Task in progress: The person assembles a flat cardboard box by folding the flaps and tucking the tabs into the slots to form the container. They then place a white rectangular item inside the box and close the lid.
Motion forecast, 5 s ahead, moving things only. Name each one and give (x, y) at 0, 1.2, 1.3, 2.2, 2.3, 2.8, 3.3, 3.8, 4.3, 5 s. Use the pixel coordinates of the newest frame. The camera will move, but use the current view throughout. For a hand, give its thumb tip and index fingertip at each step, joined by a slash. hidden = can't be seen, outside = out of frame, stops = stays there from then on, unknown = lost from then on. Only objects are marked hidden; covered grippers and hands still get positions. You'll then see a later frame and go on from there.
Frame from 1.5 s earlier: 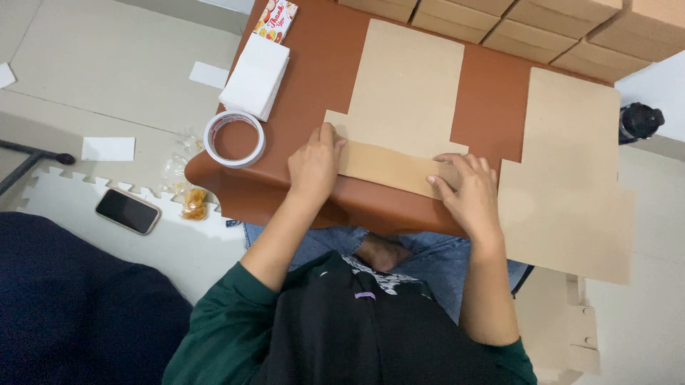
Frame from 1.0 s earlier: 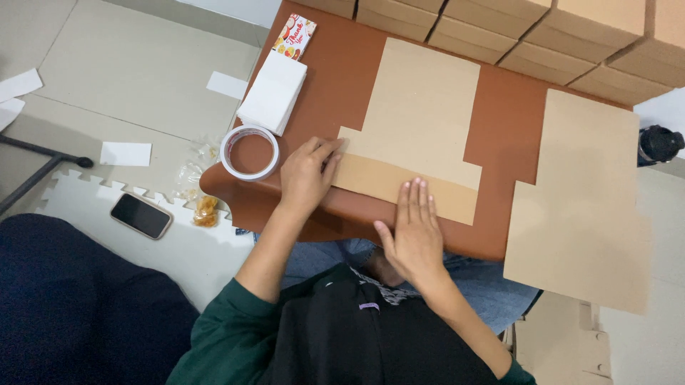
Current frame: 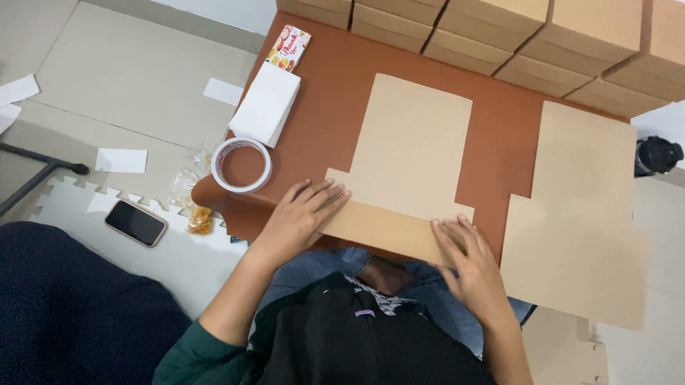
brown cardboard box blank: (407, 176) (409, 157) stops
left hand: (323, 222)/(348, 193) (381, 177)/(395, 149) (382, 181)/(394, 153) (388, 199)/(389, 162) (389, 199)/(396, 167) (398, 131)/(405, 79) (395, 115)/(398, 113) (413, 151)/(405, 117) (408, 155)/(404, 117) (410, 153)/(379, 111)
right hand: (436, 264)/(436, 223) (433, 195)/(435, 169) (417, 205)/(427, 173) (423, 155)/(418, 126) (432, 146)/(439, 109) (440, 125)/(436, 110) (432, 140)/(429, 125) (422, 147)/(422, 120) (411, 155)/(409, 119) (444, 156)/(452, 127)

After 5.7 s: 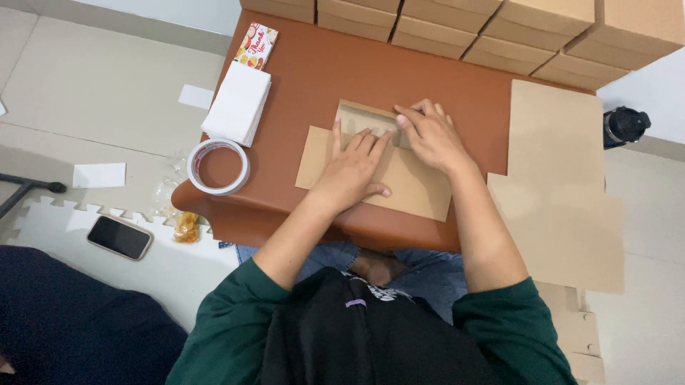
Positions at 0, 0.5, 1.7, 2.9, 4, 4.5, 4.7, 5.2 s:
brown cardboard box blank: (378, 157) (401, 162) (380, 166) (377, 164) (388, 150) (389, 156) (396, 144) (393, 153)
left hand: (386, 196)/(389, 132) (394, 164)/(390, 166) (373, 173)/(389, 146) (394, 177)/(385, 136) (365, 167)/(338, 124) (367, 205)/(366, 170) (365, 190)/(366, 189) (397, 213)/(410, 198)
right hand: (399, 119)/(397, 112) (442, 132)/(437, 113) (393, 174)/(397, 157) (396, 145)/(406, 117) (467, 141)/(468, 148) (448, 214)/(466, 187) (469, 212)/(461, 205) (460, 215)/(451, 202)

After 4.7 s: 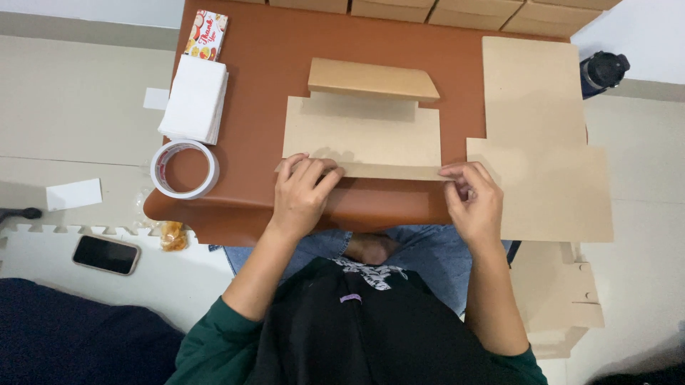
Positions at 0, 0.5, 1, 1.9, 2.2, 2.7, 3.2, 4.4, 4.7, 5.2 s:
brown cardboard box blank: (364, 123) (363, 133) (359, 128) (358, 129) (358, 127) (359, 129) (361, 129) (349, 131) (363, 129) (361, 131)
left hand: (339, 175)/(339, 174) (376, 194)/(387, 177) (374, 190)/(378, 163) (322, 201)/(322, 171) (348, 204)/(350, 174) (359, 172)/(386, 115) (358, 178)/(383, 87) (353, 170)/(294, 124) (352, 171)/(347, 124) (357, 169)/(349, 123)
right hand: (449, 183)/(439, 177) (439, 188)/(427, 176) (384, 200)/(372, 176) (374, 192)/(369, 163) (377, 191)/(376, 160) (386, 177)/(428, 141) (390, 177)/(384, 136) (357, 155)/(370, 120) (363, 153)/(371, 119) (364, 155)/(370, 120)

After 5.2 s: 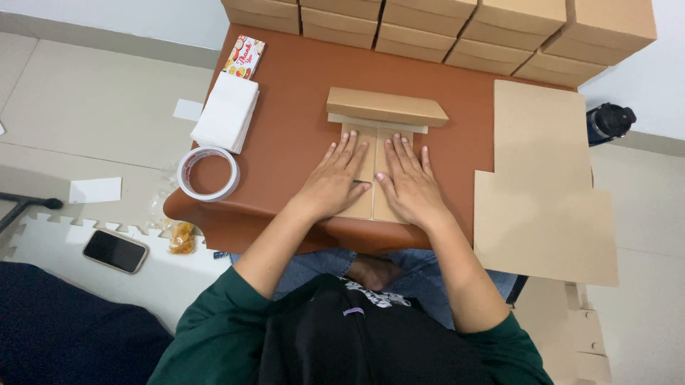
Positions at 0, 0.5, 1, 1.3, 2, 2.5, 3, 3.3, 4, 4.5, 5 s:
brown cardboard box blank: (378, 153) (378, 150) (378, 131) (374, 153) (373, 159) (372, 158) (372, 160) (374, 160) (378, 157) stops
left hand: (370, 188)/(367, 145) (374, 152)/(372, 124) (368, 152)/(358, 91) (366, 177)/(351, 116) (381, 191)/(391, 138) (370, 181)/(322, 140) (366, 178)/(353, 134) (369, 158)/(353, 120) (375, 86)/(378, 70) (377, 86)/(390, 76) (379, 87)/(390, 79)
right hand: (378, 175)/(387, 143) (373, 166)/(386, 144) (391, 155)/(410, 96) (392, 171)/(421, 124) (392, 177)/(417, 132) (392, 178)/(393, 130) (393, 179)/(391, 135) (403, 141)/(393, 126) (395, 119)/(417, 101) (393, 120)/(412, 96) (393, 120)/(406, 85)

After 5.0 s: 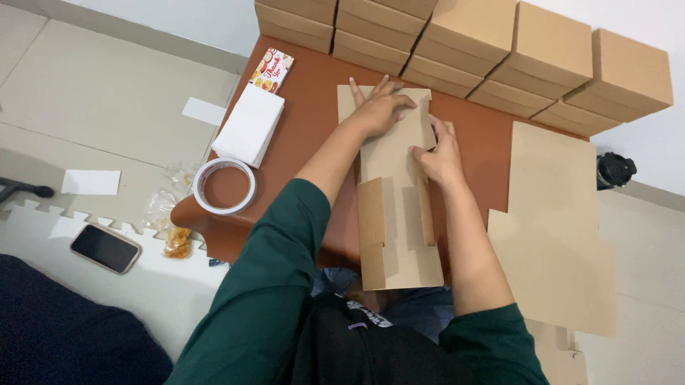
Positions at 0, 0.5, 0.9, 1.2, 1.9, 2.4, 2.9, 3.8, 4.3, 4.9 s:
brown cardboard box blank: (394, 185) (393, 183) (392, 183) (396, 182) (394, 184) (389, 188) (390, 197) (393, 173) (399, 174) (393, 167)
left hand: (402, 115)/(414, 109) (405, 109)/(418, 98) (348, 117)/(330, 106) (364, 138)/(341, 122) (388, 133)/(371, 120) (368, 111)/(366, 86) (344, 261)/(379, 247) (431, 227)/(430, 209) (421, 235)/(417, 235) (438, 240)/(432, 243)
right hand: (412, 150)/(429, 116) (400, 141)/(412, 120) (387, 135)/(401, 106) (384, 128)/(388, 97) (382, 124)/(379, 97) (409, 110)/(407, 84) (413, 312)/(433, 259) (493, 253)/(491, 233) (465, 250)/(467, 251) (448, 234)/(444, 234)

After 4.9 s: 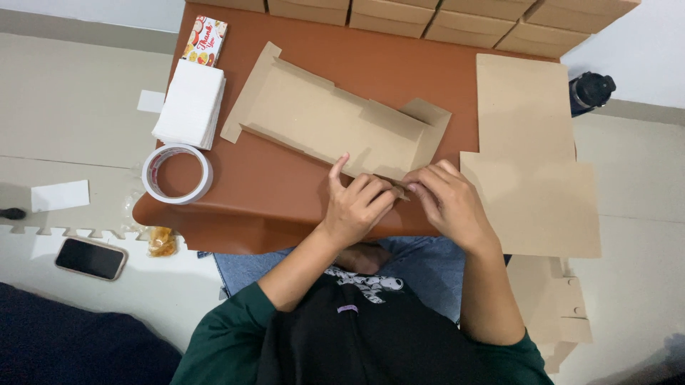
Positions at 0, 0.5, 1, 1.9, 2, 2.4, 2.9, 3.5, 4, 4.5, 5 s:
brown cardboard box blank: (340, 123) (338, 130) (334, 129) (366, 138) (359, 135) (364, 136) (356, 132) (357, 136) (357, 131) stops
left hand: (398, 192)/(394, 196) (397, 198)/(387, 208) (396, 197)/(388, 208) (386, 219)/(386, 215) (380, 216)/(382, 215) (294, 181)/(306, 178) (335, 214)/(330, 215) (329, 206)/(326, 207) (340, 210)/(336, 198) (341, 207)/(337, 197) (340, 202)/(335, 199)
right hand: (408, 183)/(403, 184) (409, 190)/(404, 192) (409, 190)/(408, 191) (397, 212)/(397, 217) (405, 193)/(392, 198) (415, 185)/(401, 187) (372, 186)/(368, 187) (361, 195)/(357, 197) (348, 208)/(356, 218) (348, 213)/(353, 220) (346, 211)/(350, 219)

